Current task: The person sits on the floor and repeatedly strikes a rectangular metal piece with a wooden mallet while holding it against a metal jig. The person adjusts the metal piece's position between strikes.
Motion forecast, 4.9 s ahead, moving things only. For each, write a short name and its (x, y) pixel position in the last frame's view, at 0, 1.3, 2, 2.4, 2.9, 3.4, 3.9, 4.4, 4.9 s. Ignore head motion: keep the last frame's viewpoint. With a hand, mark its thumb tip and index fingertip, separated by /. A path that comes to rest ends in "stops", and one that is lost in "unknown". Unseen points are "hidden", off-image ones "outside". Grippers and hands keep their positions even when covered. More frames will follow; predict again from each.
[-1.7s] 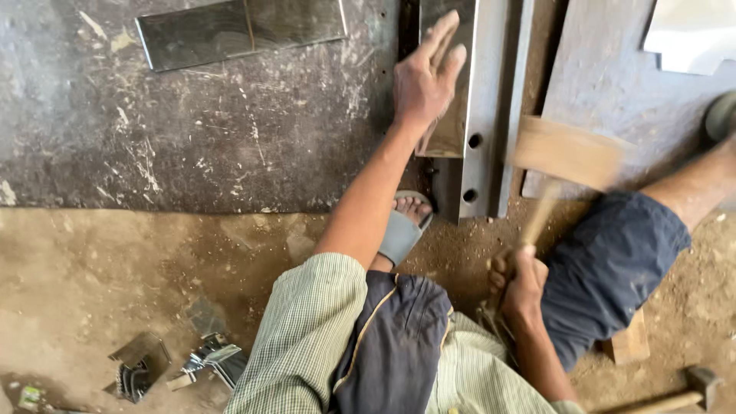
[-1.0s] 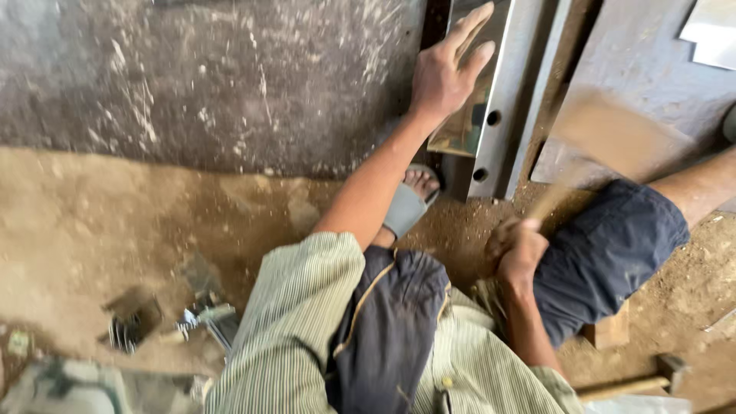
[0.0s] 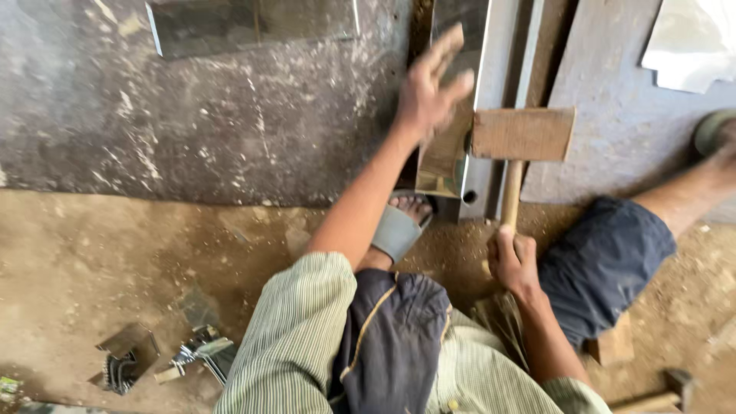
wooden mallet: (521, 138) (528, 114) (634, 86) (646, 70) (550, 82) (513, 130) (517, 132) (516, 126) (509, 156)
shiny rectangular metal strip: (451, 92) (451, 116) (450, 129) (449, 134) (446, 135) (444, 100) (473, 118) (468, 83) (458, 84)
left hand: (473, 78)/(457, 30) (472, 94)/(468, 41) (469, 110)/(464, 55) (474, 107)/(466, 52) (453, 106)/(414, 65) (397, 116)/(413, 126) (437, 125)/(429, 121) (498, 109)/(463, 33) (483, 103)/(457, 44)
right hand: (504, 227)/(493, 254) (529, 206)/(513, 218) (553, 179)/(529, 192) (555, 159)/(539, 178) (524, 176)/(511, 200) (487, 206)/(468, 227) (487, 205)/(468, 227) (489, 215)/(470, 240) (481, 248)/(479, 269)

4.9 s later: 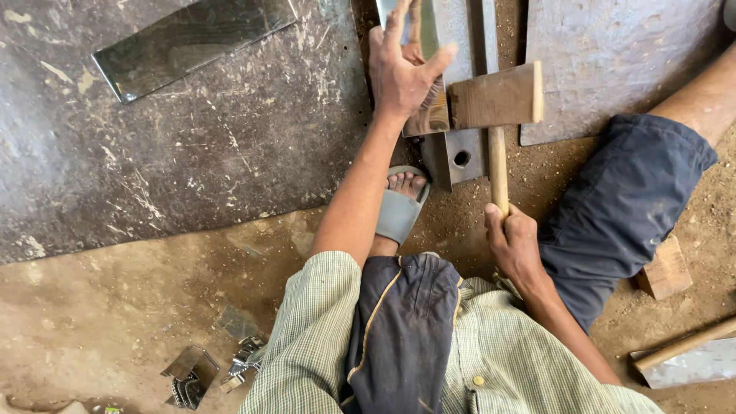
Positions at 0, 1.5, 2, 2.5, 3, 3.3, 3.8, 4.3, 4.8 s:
wooden mallet: (496, 101) (661, 141) (636, 107) (490, 43) (501, 42) outside outside outside outside
shiny rectangular metal strip: (419, 40) (417, 52) (410, 24) (412, 60) (415, 53) stops
left hand: (451, 52)/outside (445, 46)/outside (448, 41)/outside (456, 93)/(412, 45) (442, 38)/outside stops
right hand: (487, 207)/(491, 229) (540, 228)/(520, 241) (545, 212)/(517, 226) (461, 178)/(473, 199) (477, 134)/(475, 164) (489, 107)/(488, 144) (493, 53)/(495, 82) (505, 77)/(504, 113) (521, 70)/(507, 93)

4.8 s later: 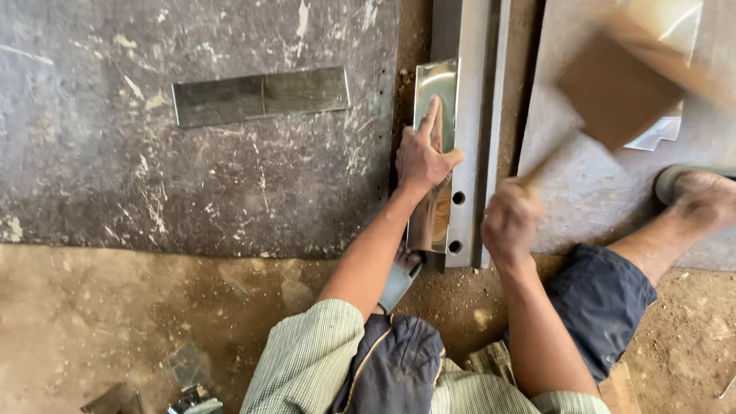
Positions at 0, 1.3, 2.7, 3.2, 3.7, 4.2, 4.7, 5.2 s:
wooden mallet: (619, 92) (506, 139) (507, 121) (641, 195) (525, 175) (490, 223) (520, 217) (646, 200)
left hand: (458, 155)/(432, 97) (472, 155)/(441, 104) (435, 208)/(429, 130) (431, 206)/(429, 131) (434, 206)/(432, 132) (434, 205)/(429, 131) (432, 203)/(433, 131) (438, 205)/(435, 128)
right hand: (516, 192)/(501, 206) (485, 212)/(482, 236) (480, 227)/(474, 249) (514, 252)/(499, 261) (494, 283)/(484, 289) (482, 314)/(477, 328) (496, 307)/(483, 325) (516, 259)/(504, 273)

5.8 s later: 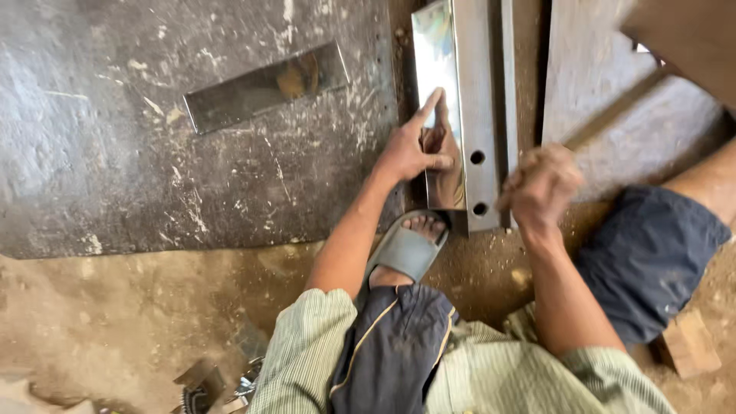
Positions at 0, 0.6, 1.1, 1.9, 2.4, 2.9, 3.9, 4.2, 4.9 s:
wooden mallet: (684, 46) (519, 100) (540, 132) (537, 159) (626, 132) (666, 118) (529, 70) (536, 47) outside
shiny rectangular metal strip: (439, 107) (438, 103) (445, 78) (445, 97) (448, 112) stops
left hand: (453, 161)/(437, 82) (455, 157)/(442, 87) (456, 122)/(436, 54) (458, 126)/(445, 57) (457, 144)/(443, 78) (460, 155)/(441, 90) (456, 164)/(443, 101) stops
right hand: (548, 141)/(527, 172) (514, 185)/(511, 221) (534, 228)/(521, 247) (535, 244)/(524, 259) (542, 224)/(531, 244) (560, 213)/(542, 226) (534, 166)/(526, 186) (536, 152)/(524, 170) (552, 103)/(536, 127)

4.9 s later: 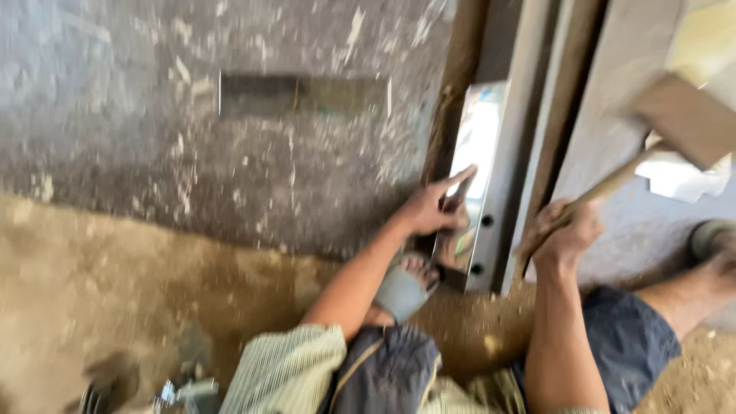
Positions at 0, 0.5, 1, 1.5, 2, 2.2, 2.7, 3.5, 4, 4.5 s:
wooden mallet: (679, 124) (557, 122) (534, 174) (520, 219) (510, 243) (516, 238) (545, 244) (541, 191) (590, 230) (605, 296)
shiny rectangular metal strip: (471, 176) (470, 174) (478, 153) (486, 126) (477, 151) (476, 155) (476, 154) (475, 147) (474, 147) (473, 152)
left hand: (465, 227)/(470, 167) (464, 225)/(465, 163) (462, 221)/(457, 199) (463, 206)/(458, 178) (463, 198)/(457, 169) (465, 196)/(456, 167) (465, 196)/(458, 169) (462, 198)/(452, 171) (463, 197)/(459, 173) (463, 198)/(463, 176)
right hand: (573, 203)/(553, 219) (528, 202)/(522, 233) (472, 249)/(479, 259) (490, 298)/(486, 308) (492, 327)/(488, 349) (498, 329)/(491, 349) (506, 336)/(493, 340) (512, 297)/(509, 310) (525, 322)/(507, 335) (517, 336)/(504, 340)

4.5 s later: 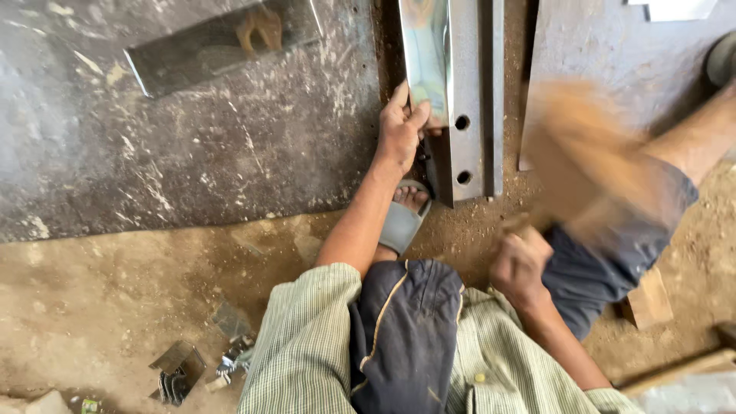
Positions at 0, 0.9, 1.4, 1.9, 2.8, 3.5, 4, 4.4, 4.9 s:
wooden mallet: (592, 161) (505, 59) outside outside outside outside (517, 10) (506, 53) (506, 48)
shiny rectangular metal strip: (425, 44) (425, 70) (430, 75) (431, 73) (433, 76) (429, 73) (430, 73) (432, 92) (427, 74)
left hand: (428, 101)/(423, 76) outside outside outside outside outside outside (427, 8)/(405, 6) (430, 137)/(415, 47)
right hand: (508, 228)/(499, 234) (450, 166)/(461, 186) (498, 121)/(481, 150) (502, 82)/(493, 118) (554, 160)/(522, 184) (521, 80)/(505, 116) (495, 130)/(488, 157) (448, 162)/(465, 182) (445, 160)/(461, 177)

